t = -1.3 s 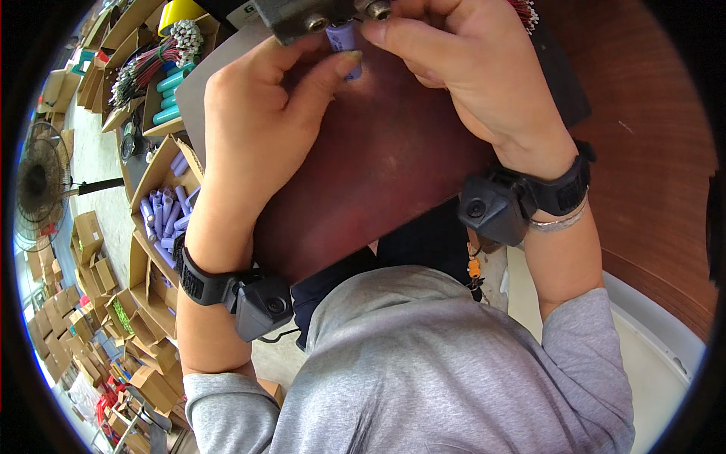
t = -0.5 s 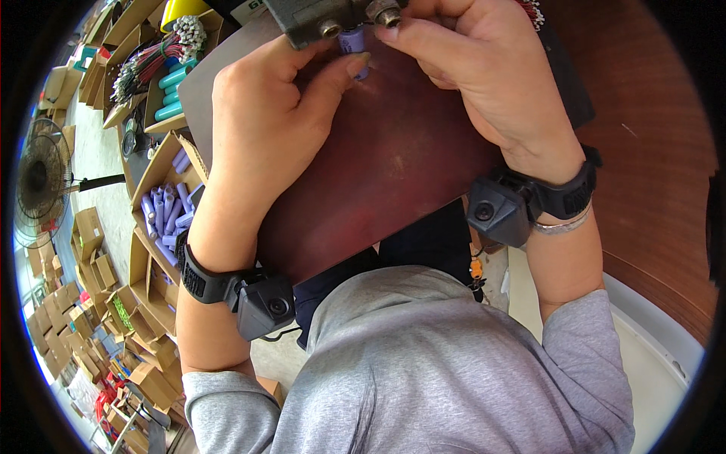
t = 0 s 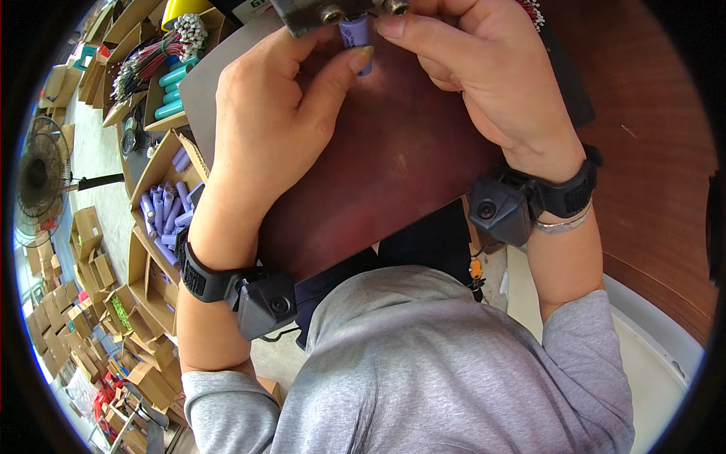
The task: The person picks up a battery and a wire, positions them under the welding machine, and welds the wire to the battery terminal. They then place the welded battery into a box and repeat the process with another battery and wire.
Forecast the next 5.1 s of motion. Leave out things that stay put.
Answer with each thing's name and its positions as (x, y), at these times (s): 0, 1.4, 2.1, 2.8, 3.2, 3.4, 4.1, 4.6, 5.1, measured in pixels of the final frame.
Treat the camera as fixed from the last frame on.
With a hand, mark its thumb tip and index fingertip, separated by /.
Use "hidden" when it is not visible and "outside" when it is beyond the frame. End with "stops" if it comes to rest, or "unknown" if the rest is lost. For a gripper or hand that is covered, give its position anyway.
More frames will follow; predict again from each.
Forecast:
purple cylindrical battery: (357, 43) (355, 36) (374, 60) (356, 40) (355, 38) (354, 39) (357, 40) (361, 40) (356, 42)
left hand: (360, 61)/(347, 34) (369, 68)/(350, 43) (379, 94)/(360, 73) (366, 70)/(350, 47) (369, 65)/(350, 46) (367, 64)/(348, 43) stops

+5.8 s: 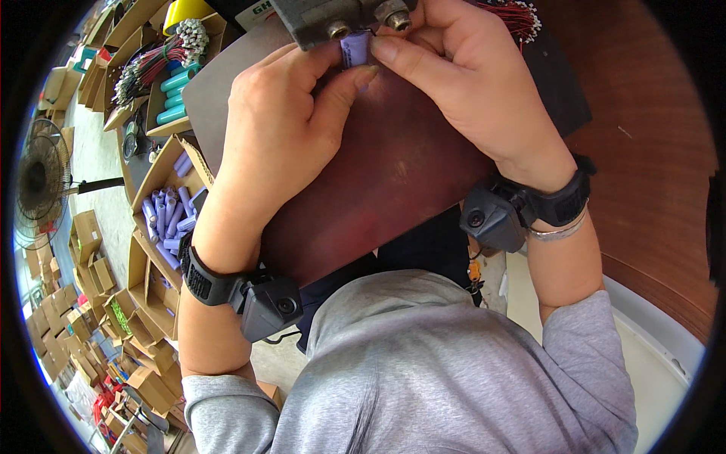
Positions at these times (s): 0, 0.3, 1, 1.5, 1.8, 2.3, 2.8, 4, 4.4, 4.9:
purple cylindrical battery: (356, 50) (358, 57) (226, 289) (277, 305) (275, 302) (177, 241) (214, 194) (212, 200) (207, 193) (202, 215)
thin lead wire: (372, 34) (373, 43) (371, 223) (370, 285) (368, 264) hidden hidden hidden hidden hidden
left hand: (363, 76)/(346, 60) (366, 83)/(352, 65) (239, 287)/(237, 259) (287, 306)/(286, 294) (283, 302)/(284, 292) (188, 245)/(186, 238) (224, 202)/(215, 209) (222, 201)/(212, 207) (218, 192)/(204, 197) (237, 277)/(226, 274)
right hand: (378, 46)/(375, 40) (382, 51)/(379, 50) (422, 205)/(425, 201) (383, 282)/(375, 268) (392, 285)/(387, 271) (412, 292)/(410, 280) (464, 198)/(463, 189) (460, 141)/(458, 137) (454, 124)/(451, 120) (458, 109)/(458, 109)

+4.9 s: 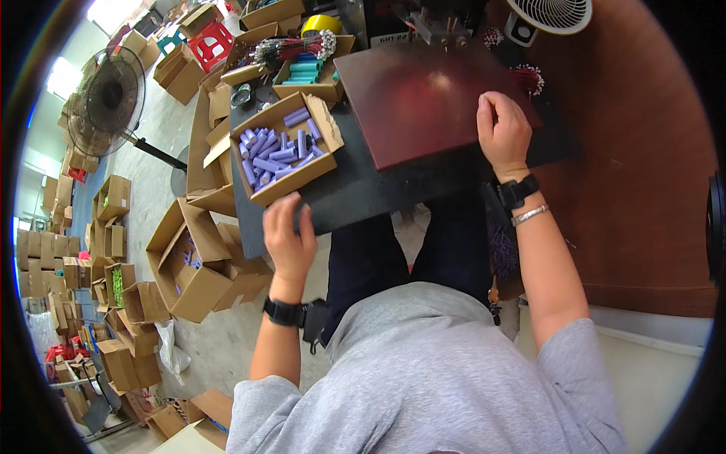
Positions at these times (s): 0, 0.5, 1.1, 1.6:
left hand: (302, 209)/(296, 199) (342, 287)/(341, 280) (348, 281)/(346, 276) (355, 273)/(355, 262)
right hand: (482, 98)/(482, 100) (489, 96)/(491, 89) (482, 92)/(483, 85) (463, 107)/(464, 104)

